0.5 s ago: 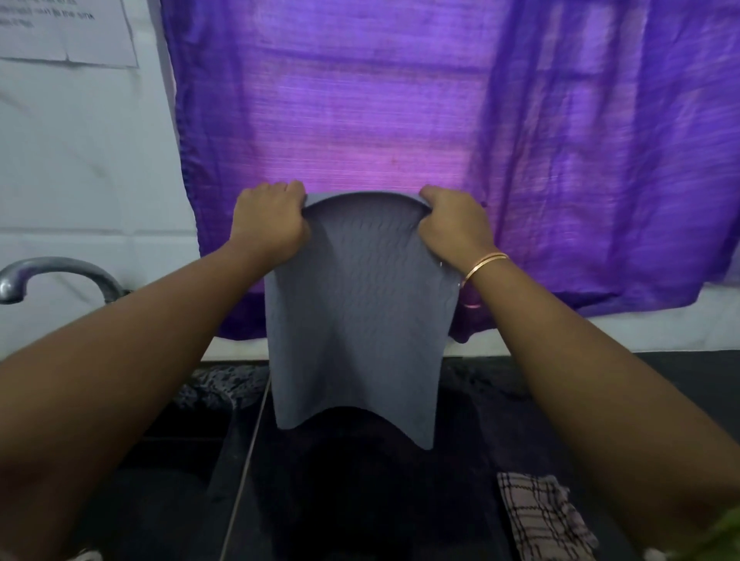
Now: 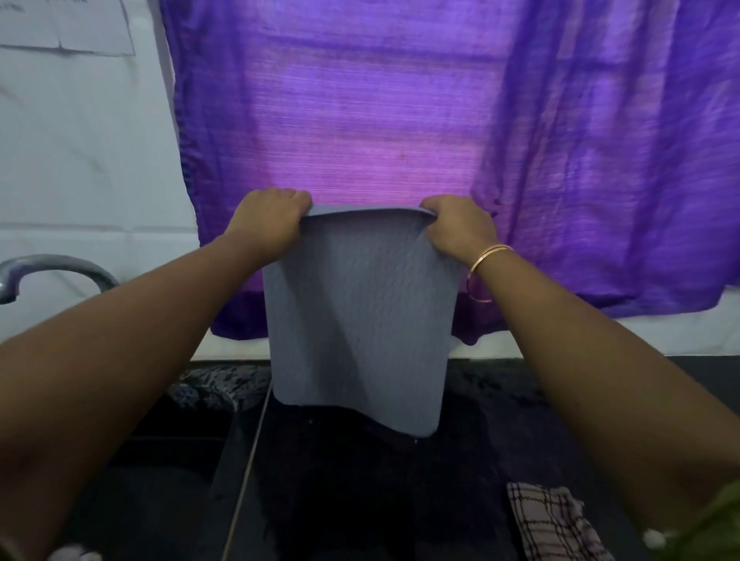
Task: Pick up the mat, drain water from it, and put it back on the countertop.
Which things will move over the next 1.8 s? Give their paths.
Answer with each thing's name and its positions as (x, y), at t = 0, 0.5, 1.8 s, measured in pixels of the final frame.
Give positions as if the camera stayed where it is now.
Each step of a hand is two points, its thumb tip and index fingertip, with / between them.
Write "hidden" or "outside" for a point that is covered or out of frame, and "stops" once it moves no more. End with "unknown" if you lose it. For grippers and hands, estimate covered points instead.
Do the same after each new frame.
grey silicone drying mat: (361, 315) (360, 362) (368, 520)
left hand: (290, 214)/(294, 208) (303, 326)/(311, 320) outside
right hand: (440, 227)/(425, 220) (444, 352)/(426, 341) outside

